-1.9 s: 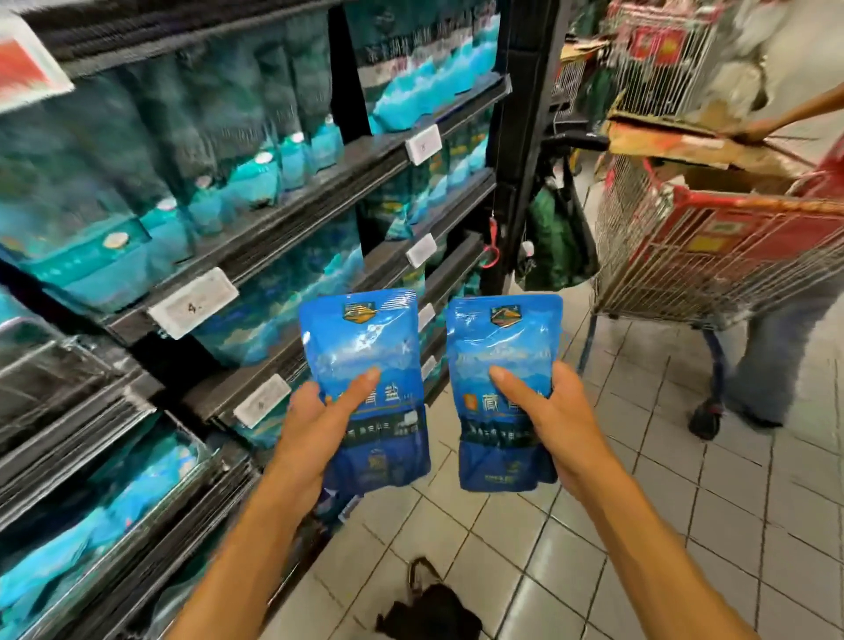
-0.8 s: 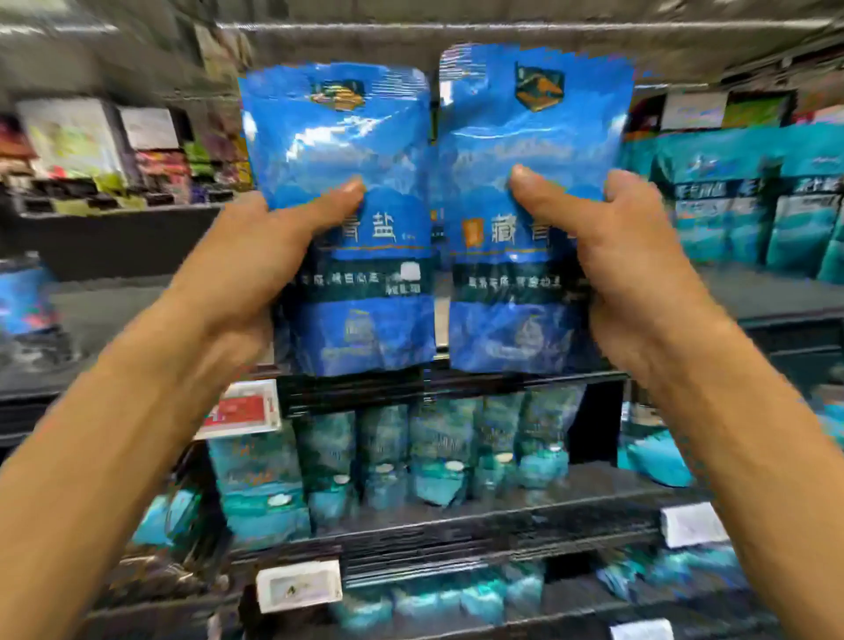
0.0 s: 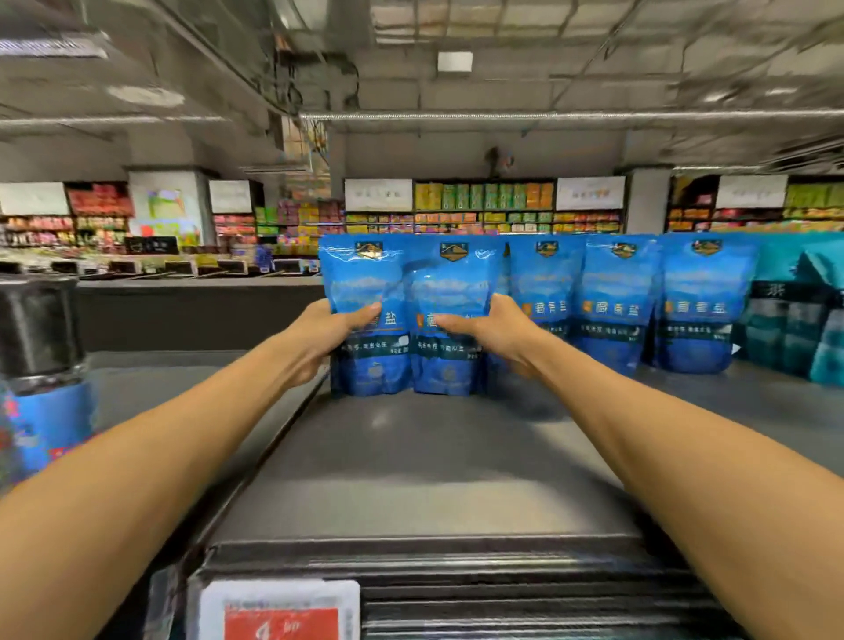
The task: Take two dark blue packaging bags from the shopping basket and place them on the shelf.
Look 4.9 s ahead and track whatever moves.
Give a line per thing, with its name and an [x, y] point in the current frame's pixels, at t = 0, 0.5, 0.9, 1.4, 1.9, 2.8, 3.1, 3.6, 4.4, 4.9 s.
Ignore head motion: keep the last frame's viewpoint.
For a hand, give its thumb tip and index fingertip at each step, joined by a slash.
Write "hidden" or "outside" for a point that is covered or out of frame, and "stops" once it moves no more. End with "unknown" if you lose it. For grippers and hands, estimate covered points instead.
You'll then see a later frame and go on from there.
left hand: [383, 316]/[380, 308] [381, 369]/[362, 346] [382, 363]/[356, 345] [371, 354]/[321, 334] [301, 588]/[298, 639] unknown
right hand: [435, 321]/[438, 317] [444, 337]/[484, 335] [443, 335]/[496, 311] [452, 346]/[471, 355] outside unknown

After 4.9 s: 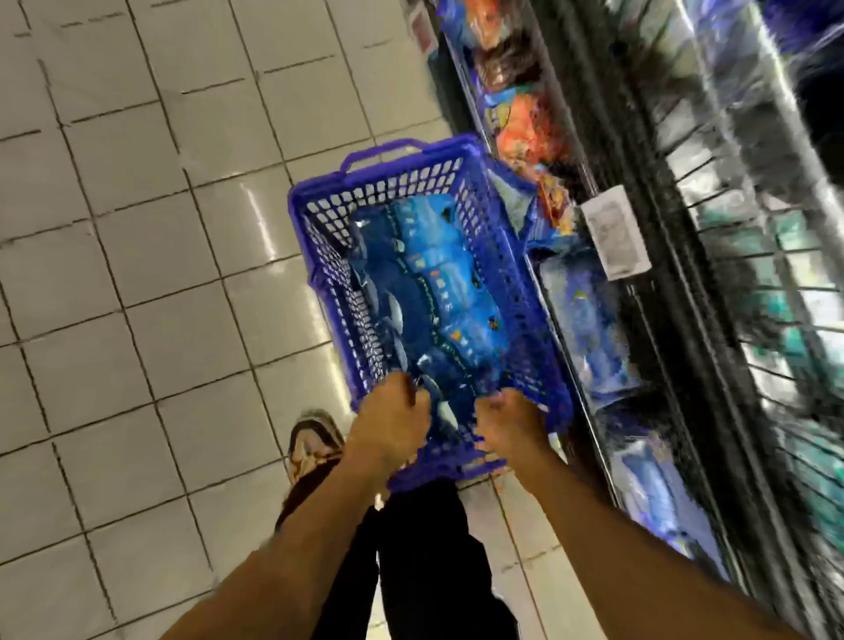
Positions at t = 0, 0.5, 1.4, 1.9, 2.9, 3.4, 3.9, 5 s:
dark blue salt bag: hidden [453, 341] [392, 352] hidden hidden hidden hidden hidden
dark blue salt bag: hidden [481, 370] [443, 349] hidden hidden hidden hidden hidden
left hand: [420, 390]/[414, 396] [465, 369]/[441, 351] [407, 414]/[407, 371] unknown
right hand: [478, 402]/[481, 418] [461, 380]/[468, 388] [383, 371]/[448, 375] unknown

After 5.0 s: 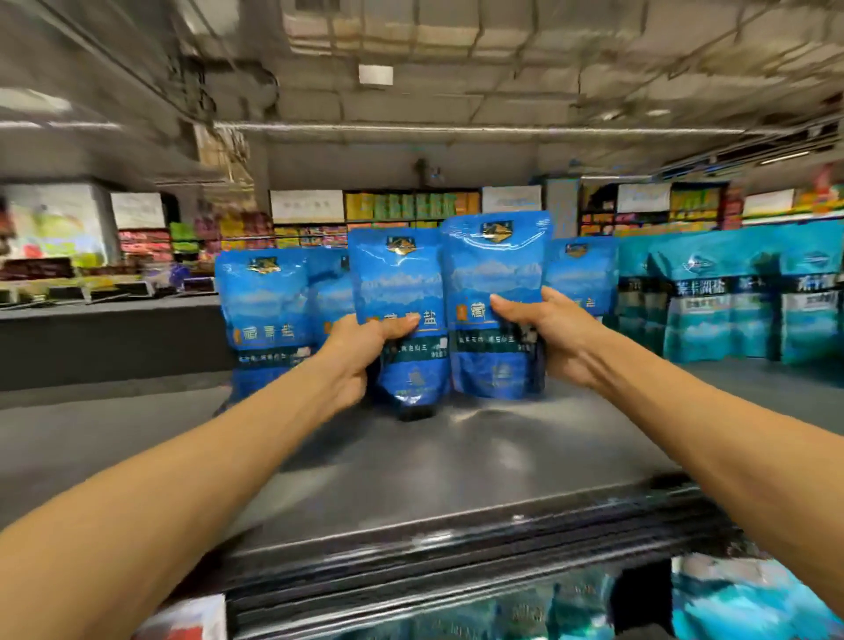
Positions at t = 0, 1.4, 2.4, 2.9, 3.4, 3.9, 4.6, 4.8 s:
dark blue salt bag: [497, 303] [454, 310] hidden hidden hidden hidden hidden hidden
left hand: [421, 327]/[418, 320] [415, 375]/[367, 367] outside outside unknown
right hand: [486, 308]/[492, 299] [465, 329]/[501, 330] outside outside unknown

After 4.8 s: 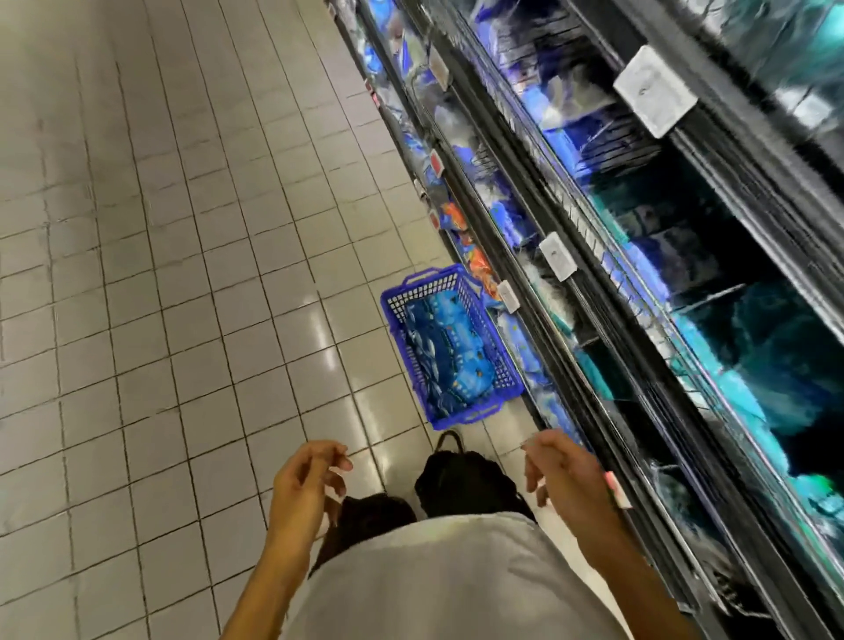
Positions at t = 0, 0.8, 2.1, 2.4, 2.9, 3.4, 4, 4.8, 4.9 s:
dark blue salt bag: hidden [434, 313] [437, 336] [416, 322] [391, 286] [479, 251] [725, 572] hidden hidden
dark blue salt bag: hidden [440, 331] [454, 360] [449, 339] [465, 302] [626, 309] outside hidden hidden
left hand: [324, 447]/[347, 454] [417, 341]/[420, 346] [438, 347]/[440, 341] [415, 321]/[421, 330] [394, 307]/[393, 295] [507, 261]/[502, 243] outside/[741, 588] unknown
right hand: [529, 448]/[525, 458] [455, 364]/[450, 363] [459, 361]/[452, 363] [452, 349]/[446, 352] [445, 337]/[453, 324] [587, 330]/[600, 320] outside unknown

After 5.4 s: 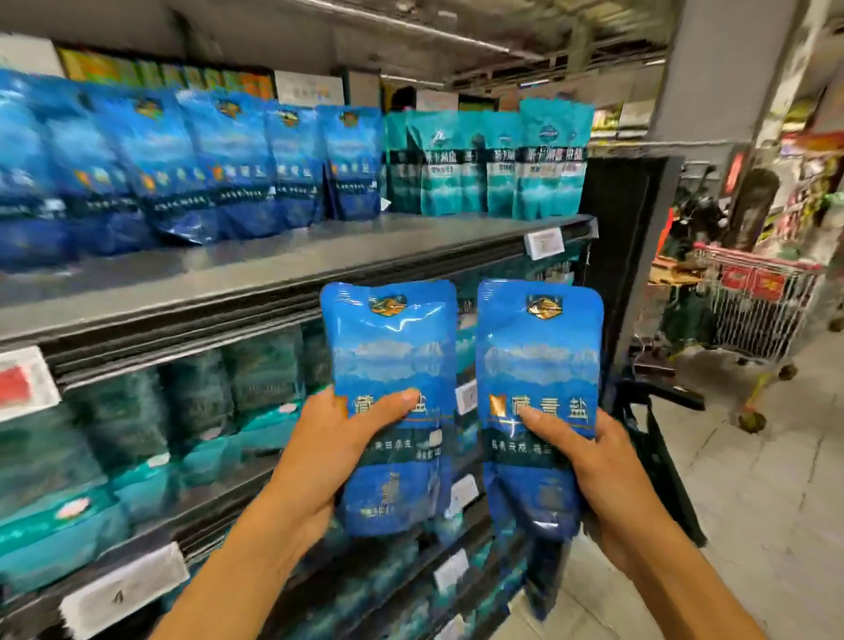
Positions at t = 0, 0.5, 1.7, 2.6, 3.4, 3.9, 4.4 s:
dark blue salt bag: [392, 402] [300, 130] [292, 163] [301, 182] [301, 182] hidden hidden
dark blue salt bag: [537, 405] [404, 141] [347, 164] [355, 159] [379, 212] hidden hidden
left hand: [417, 400]/[415, 376] [337, 132]/[333, 139] [304, 208]/[282, 197] [293, 186]/[281, 210] [249, 478]/[270, 490] outside outside
right hand: [527, 417]/[514, 395] [390, 161]/[384, 152] [354, 200]/[360, 192] [373, 184]/[384, 188] [336, 424]/[337, 438] outside outside

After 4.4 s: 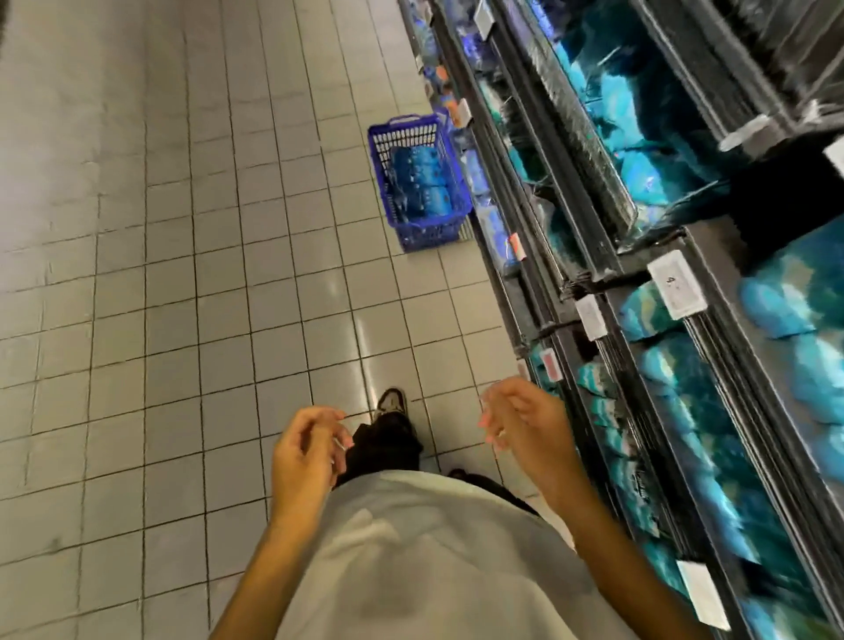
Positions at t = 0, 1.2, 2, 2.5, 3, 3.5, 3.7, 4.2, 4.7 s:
dark blue salt bag: hidden [417, 183] [417, 183] [417, 183] [418, 180] [420, 189] [419, 189] [375, 140] [339, 5]
dark blue salt bag: hidden [424, 210] [424, 210] [424, 210] [426, 207] [429, 210] [426, 208] [405, 148] [404, 10]
left hand: [326, 414]/[347, 419] [303, 136]/[315, 145] [282, 71]/[289, 78] [375, 129]/[376, 134] [410, 176]/[403, 163] [413, 192]/[409, 177] [414, 192]/[412, 184] [372, 116]/[377, 128] outside
right hand: [486, 395]/[480, 407] [447, 169]/[440, 170] [376, 87]/[371, 85] [400, 163]/[395, 162] [416, 190]/[426, 211] [418, 202]/[422, 207] [415, 194]/[422, 207] [395, 129]/[403, 142] outside

